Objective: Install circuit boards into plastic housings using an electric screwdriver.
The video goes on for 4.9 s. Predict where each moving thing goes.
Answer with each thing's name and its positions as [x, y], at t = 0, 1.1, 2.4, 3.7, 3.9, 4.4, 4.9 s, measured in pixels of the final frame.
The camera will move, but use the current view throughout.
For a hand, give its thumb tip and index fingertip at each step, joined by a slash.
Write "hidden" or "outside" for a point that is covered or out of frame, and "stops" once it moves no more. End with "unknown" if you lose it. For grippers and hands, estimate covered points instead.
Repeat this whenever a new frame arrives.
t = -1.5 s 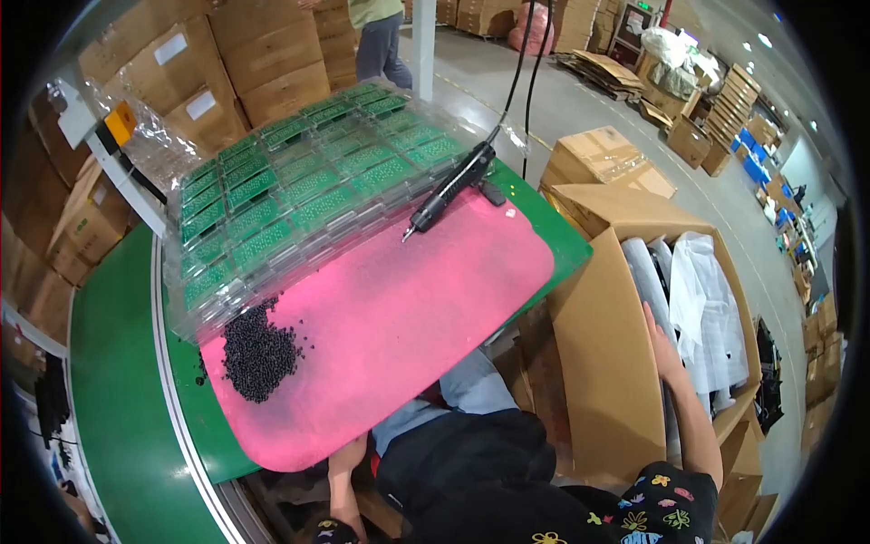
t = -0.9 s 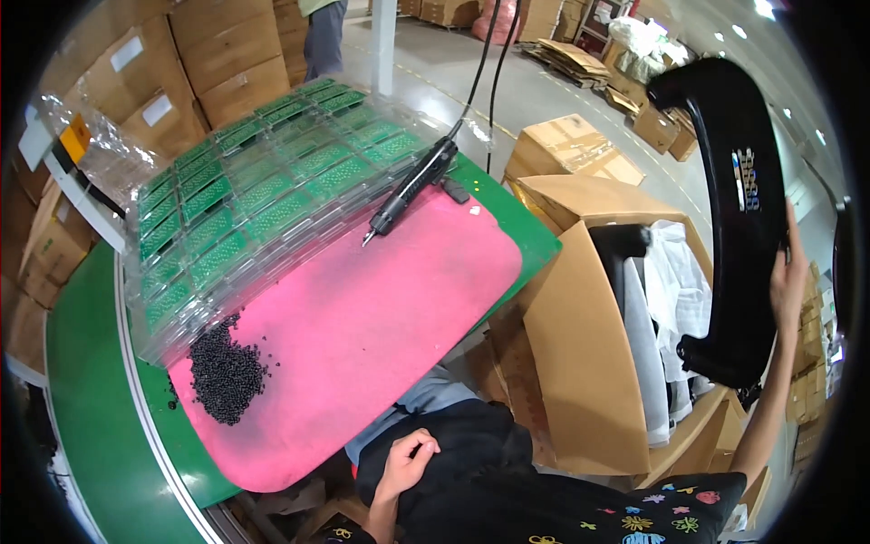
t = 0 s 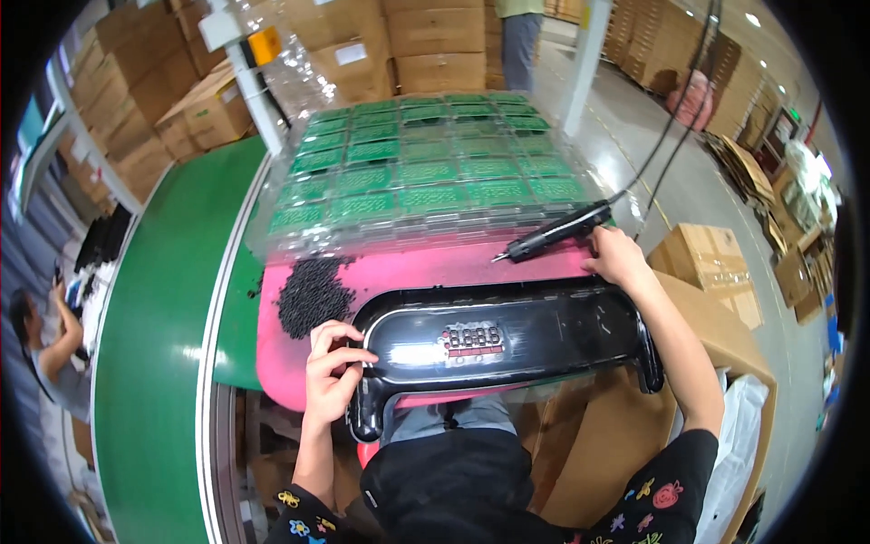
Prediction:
glossy black plastic housing: [500, 340] [479, 339] stops
tape-wrapped blade: [591, 245] [424, 255] stops
left hand: [359, 370]/[372, 358] [344, 378]/[356, 375] [424, 339]/[441, 281] [427, 361]/[421, 312] [428, 363]/[423, 311] [430, 363]/[427, 311] [362, 293]/[361, 270]
right hand: [589, 258]/[597, 247] [423, 222]/[427, 212] [522, 323]/[519, 298] [503, 350]/[499, 303] [503, 351]/[499, 304] [507, 350]/[501, 303] [608, 238]/[607, 204]

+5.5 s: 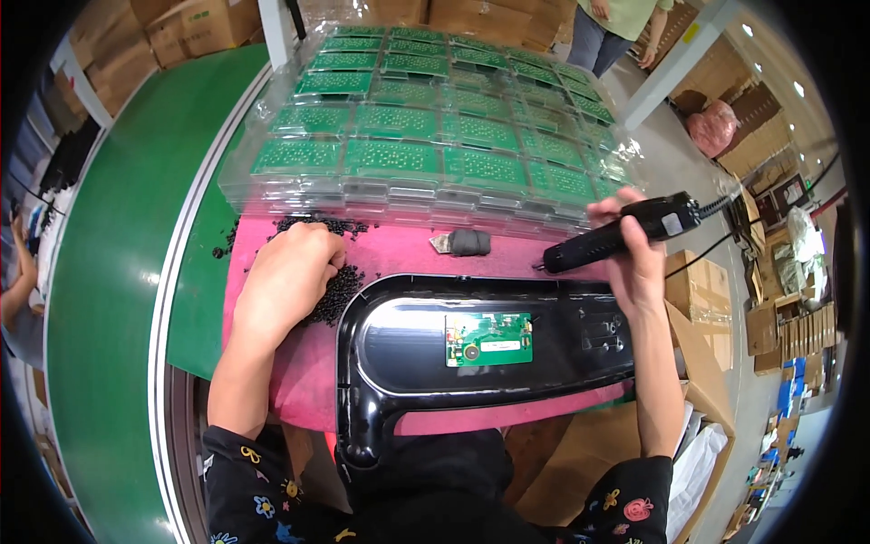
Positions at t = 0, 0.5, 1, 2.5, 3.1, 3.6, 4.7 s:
black electric screwdriver: [620, 234] [614, 272] [620, 313] [670, 356] [635, 304] [627, 279] [611, 318]
left hand: [325, 269]/[330, 259] [450, 302]/[457, 289] [460, 329]/[471, 321] [456, 331]/[464, 318] [429, 344]/[460, 333] [422, 339]/[467, 332] [464, 347]/[470, 318]
right hand: [619, 221]/[625, 188] [670, 252]/[664, 216] [693, 309]/[687, 261] [668, 369]/[687, 323] [594, 296]/[614, 269] [561, 287]/[578, 263] [657, 301]/[651, 274]

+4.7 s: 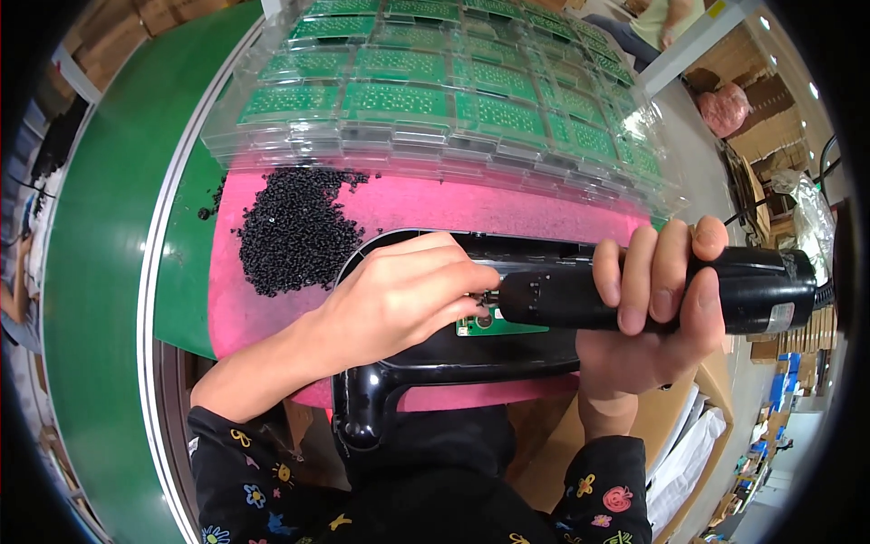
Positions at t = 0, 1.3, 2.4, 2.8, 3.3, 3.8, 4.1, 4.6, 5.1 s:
black electric screwdriver: [650, 291] [603, 236] [629, 301] [615, 302] [586, 335] [602, 327] [607, 343] [646, 341] [648, 342]
left hand: [477, 315]/[485, 282] [456, 279]/[449, 267] [466, 314]/[457, 293] [460, 281]/[440, 281] [466, 294]/[450, 280] [460, 305]/[455, 289] [451, 321]/[454, 301] [469, 327]/[467, 308] [460, 334]/[469, 308]
right hand: [712, 278]/[704, 245] [514, 246]/[536, 209] [658, 301]/[659, 248] [554, 316]/[585, 271] [486, 378]/[525, 324] [489, 360]/[524, 318] [559, 370]/[593, 313] [685, 383]/[688, 321] [673, 395]/[678, 328]

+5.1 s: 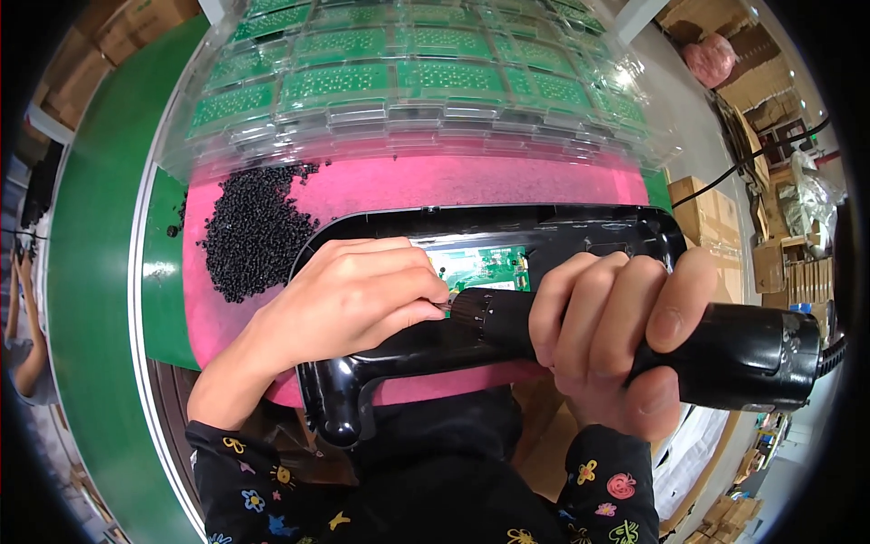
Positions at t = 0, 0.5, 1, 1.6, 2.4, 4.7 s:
glossy black plastic housing: [483, 310] [493, 297] [494, 295] [499, 316] [228, 60] hidden
green circuit board: [478, 276] [478, 276] [478, 276] [478, 276] [200, 316] hidden
black electric screwdriver: [632, 340] [672, 296] [668, 280] [657, 232] [591, 167] [591, 167]
left hand: [434, 320]/[438, 291] [408, 288]/[408, 201] [349, 239]/[380, 193] [385, 259]/[407, 222] [196, 386]/[190, 363] [108, 331]/[116, 314]
right hand: [666, 415]/[678, 312] [649, 296]/[665, 250] [621, 293]/[635, 244] [634, 239]/[626, 209] outside [716, 402]/[717, 402]

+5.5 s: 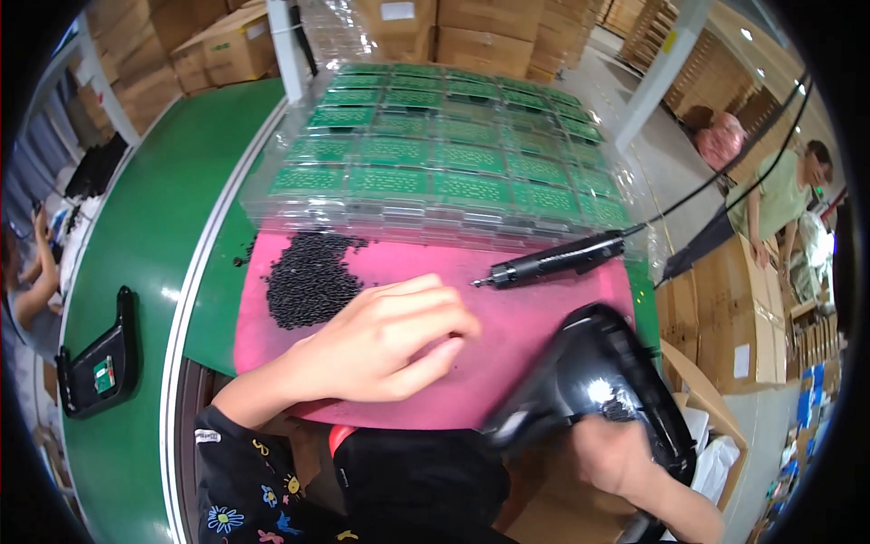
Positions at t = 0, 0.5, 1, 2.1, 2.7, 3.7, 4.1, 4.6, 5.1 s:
glossy black plastic housing: [605, 401] [519, 367] [499, 352] [484, 360] stops
green circuit board: [340, 117] [340, 117] [337, 120] [462, 271] [482, 349] [470, 339] stops
left hand: [445, 346]/[462, 330] [455, 305]/[450, 290] [420, 300]/[421, 283] [415, 303]/[430, 239] [429, 375]/[458, 313] [424, 372]/[443, 319] [424, 372]/[445, 317] [430, 368]/[446, 317] [433, 369]/[447, 319]
right hand: [578, 451]/[585, 443] [468, 278]/[456, 273] [356, 149]/[357, 126] [508, 258]/[500, 235] [528, 395]/[547, 310] [508, 374]/[510, 316] stops

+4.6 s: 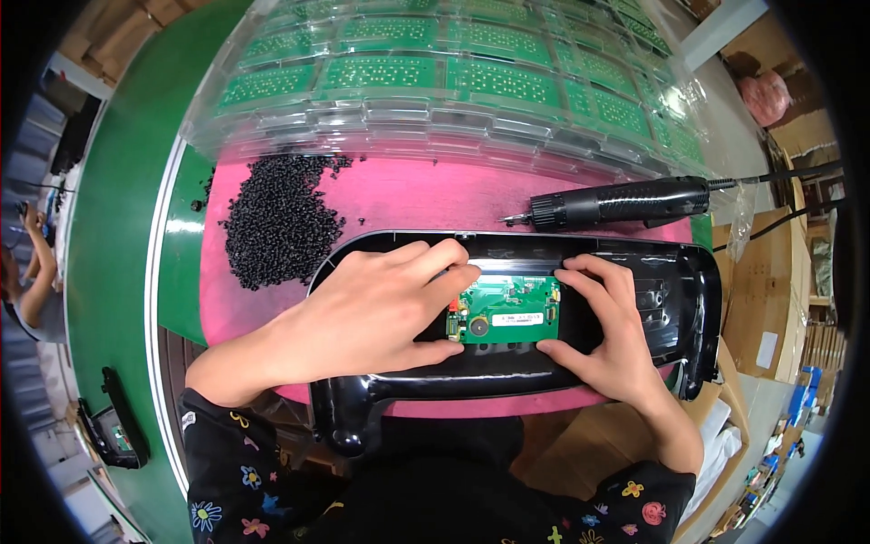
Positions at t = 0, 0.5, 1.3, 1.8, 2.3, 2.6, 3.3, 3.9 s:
black electric screwdriver: [616, 204] [616, 204] [616, 204] [616, 204] [616, 204] [623, 195] [599, 271] [637, 346]
left hand: [447, 338]/[472, 272] [450, 340]/[473, 274] [449, 343]/[469, 277] [450, 343]/[473, 274] [340, 223]/[342, 194] [336, 225]/[340, 206] [440, 278]/[448, 254] [471, 291]/[471, 273]
right hand: [550, 345]/[563, 277] [551, 346]/[563, 275] [553, 348]/[564, 276] [552, 347]/[565, 272] [688, 208]/[699, 169] [702, 174]/[735, 146] [733, 265]/[705, 167] [751, 344]/[752, 251]

